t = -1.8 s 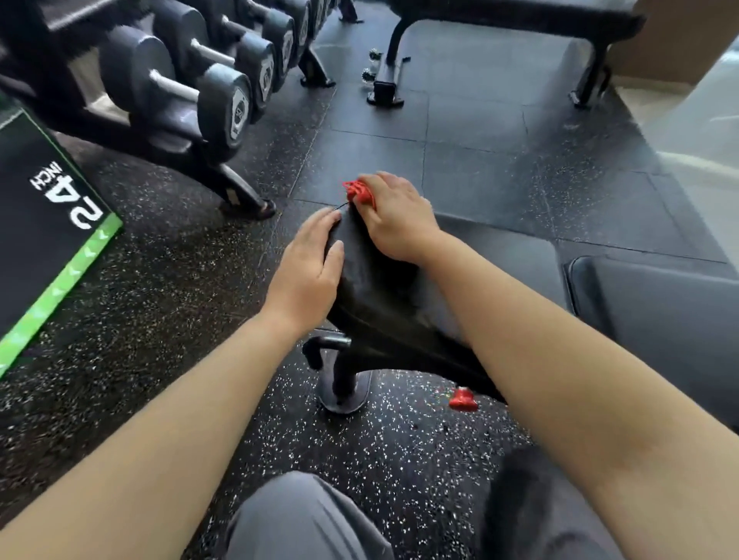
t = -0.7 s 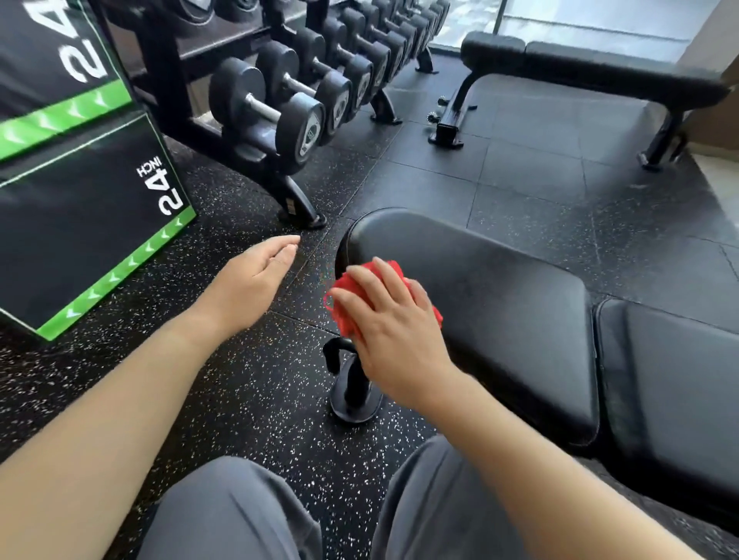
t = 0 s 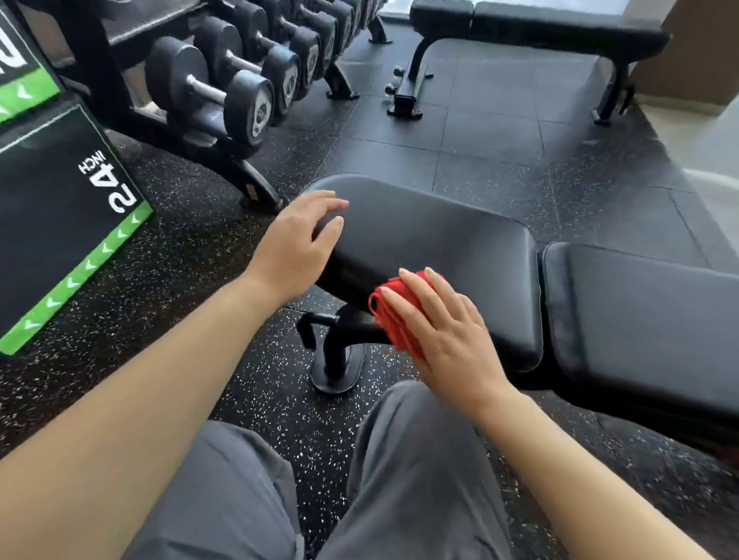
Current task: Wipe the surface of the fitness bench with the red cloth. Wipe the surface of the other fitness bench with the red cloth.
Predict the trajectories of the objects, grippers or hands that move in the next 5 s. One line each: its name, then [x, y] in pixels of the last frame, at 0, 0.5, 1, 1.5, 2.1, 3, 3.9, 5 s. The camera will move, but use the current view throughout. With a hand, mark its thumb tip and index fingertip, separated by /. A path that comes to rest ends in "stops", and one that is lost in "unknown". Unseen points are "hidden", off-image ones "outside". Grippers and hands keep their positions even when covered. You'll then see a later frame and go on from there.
red cloth: [396, 313] [444, 265] [443, 297] [431, 281] hidden hidden outside outside
left hand: [337, 219]/[346, 204] [368, 241]/[372, 222] [369, 250]/[372, 223] [353, 253]/[361, 209] unknown
right hand: [406, 337]/[388, 288] [435, 265]/[442, 239] [425, 316]/[437, 264] [411, 303]/[406, 259] unknown

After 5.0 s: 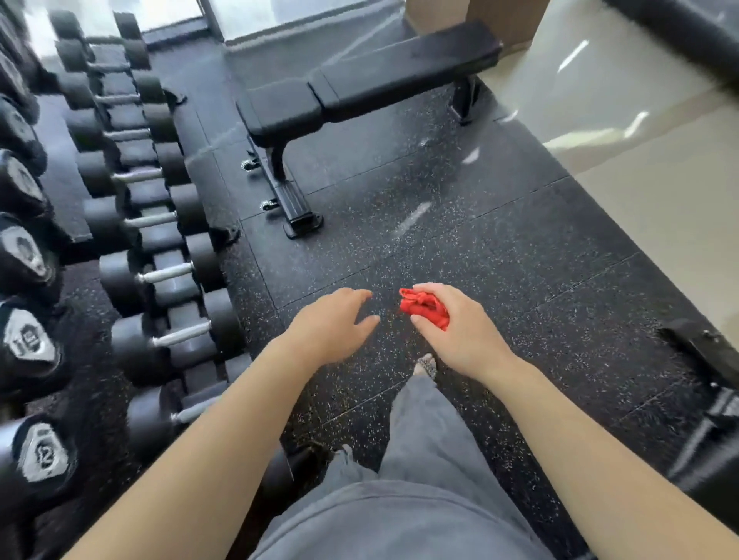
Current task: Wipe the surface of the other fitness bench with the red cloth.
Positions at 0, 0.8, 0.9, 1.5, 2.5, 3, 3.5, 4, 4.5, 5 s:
red cloth: [424, 307] [505, 46] [503, 24] outside outside outside outside [475, 35] stops
left hand: [378, 315]/[372, 290] [477, 58]/[472, 50] [478, 36]/[473, 31] outside outside outside [486, 7]/[480, 5] [473, 37]/[464, 32] [476, 36]/[465, 30] [469, 34]/[463, 27]
right hand: [414, 316]/[409, 288] [496, 50]/[494, 37] [495, 27]/[495, 15] outside outside outside outside [474, 37]/[470, 27] stops

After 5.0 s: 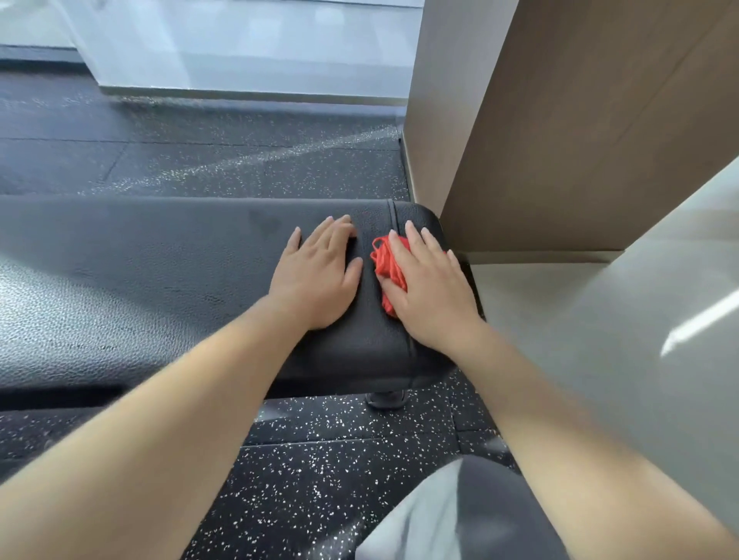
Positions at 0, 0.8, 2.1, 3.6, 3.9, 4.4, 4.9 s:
red cloth: [390, 268] [391, 233] [384, 226] [425, 330] [432, 282] [383, 299] [352, 257]
left hand: [357, 251]/[354, 217] [361, 251]/[353, 208] [360, 250]/[352, 209] [357, 303]/[357, 257] [357, 304]/[356, 258] [347, 303]/[351, 256] [313, 284]/[304, 235]
right hand: [381, 272]/[394, 226] [381, 235]/[391, 197] [379, 229]/[381, 198] [406, 332]/[430, 287] [424, 286]/[436, 255] [376, 319]/[379, 268] [342, 276]/[366, 225]

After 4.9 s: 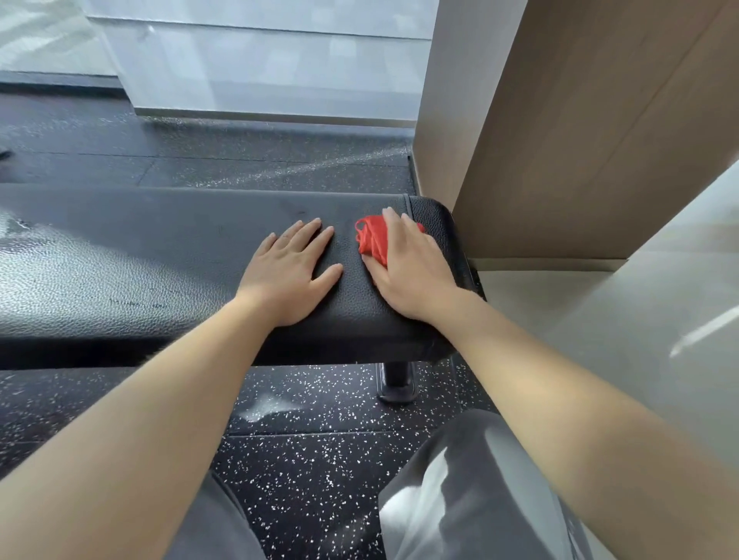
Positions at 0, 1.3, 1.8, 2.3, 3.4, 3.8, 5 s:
red cloth: [374, 238] [355, 203] [345, 205] [358, 251] [354, 256] [340, 268] [327, 260]
left hand: [339, 261]/[330, 220] [338, 260]/[319, 214] [325, 252]/[311, 213] [318, 251]/[311, 213] [324, 258]/[313, 218] [301, 264]/[305, 228] [302, 261]/[286, 218]
right hand: [365, 253]/[386, 210] [349, 208]/[358, 194] [340, 208]/[349, 194] [354, 257]/[358, 220] [349, 262]/[360, 227] [336, 277]/[340, 236] [321, 267]/[329, 226]

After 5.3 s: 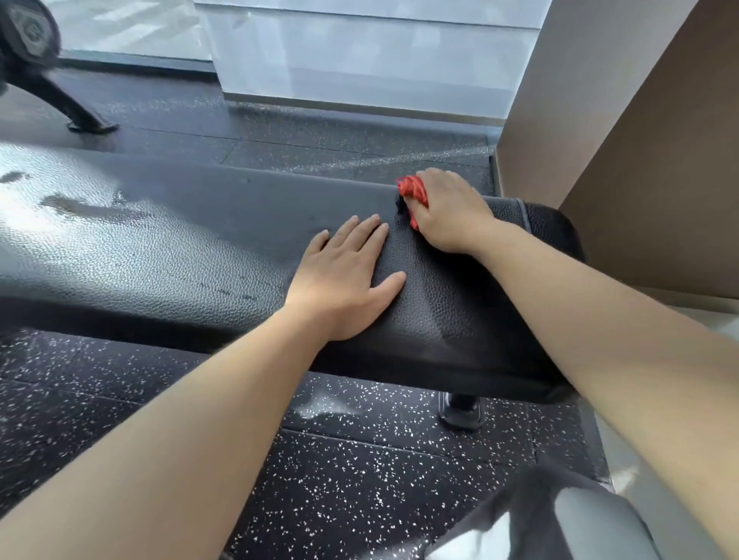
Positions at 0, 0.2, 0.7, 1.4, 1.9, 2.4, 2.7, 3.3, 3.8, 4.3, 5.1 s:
red cloth: [412, 194] [410, 188] [397, 235] [377, 239] [352, 192] [393, 317] [368, 274] [396, 340] [344, 307] [313, 266] [319, 248]
left hand: [401, 266]/[386, 213] [400, 267]/[386, 215] [345, 241]/[336, 201] [337, 236]/[332, 196] [337, 233]/[329, 192] [333, 263]/[323, 219] [334, 261]/[325, 218] [334, 260]/[325, 217] [271, 249]/[269, 210] [271, 255]/[266, 210] [280, 237]/[267, 195]
right hand: [406, 196]/[418, 192] [402, 190]/[413, 185] [394, 243]/[402, 205] [375, 250]/[381, 207] [346, 195]/[350, 176] [397, 335]/[392, 276] [368, 289]/[369, 241] [408, 370]/[396, 304] [344, 319]/[352, 270] [300, 277]/[321, 227] [313, 260]/[320, 213]

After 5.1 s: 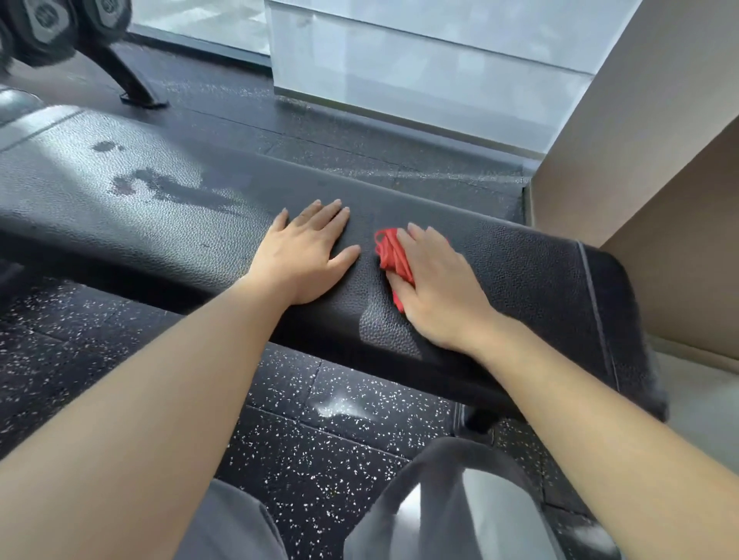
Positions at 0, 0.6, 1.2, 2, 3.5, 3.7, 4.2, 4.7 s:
red cloth: [393, 259] [373, 181] [385, 229] [413, 310] [348, 243] [352, 271] [350, 257] [339, 185]
left hand: [356, 243]/[346, 200] [358, 239]/[351, 197] [357, 240]/[349, 196] [353, 248]/[340, 205] [323, 250]/[335, 215] [323, 250]/[334, 216] [322, 250]/[313, 203] [320, 249]/[316, 204]
right hand: [388, 270]/[397, 225] [368, 185]/[382, 182] [381, 236]/[387, 202] [421, 334]/[415, 277] [340, 244]/[349, 215] [345, 277]/[352, 239] [344, 258]/[348, 222] [333, 177]/[340, 168]

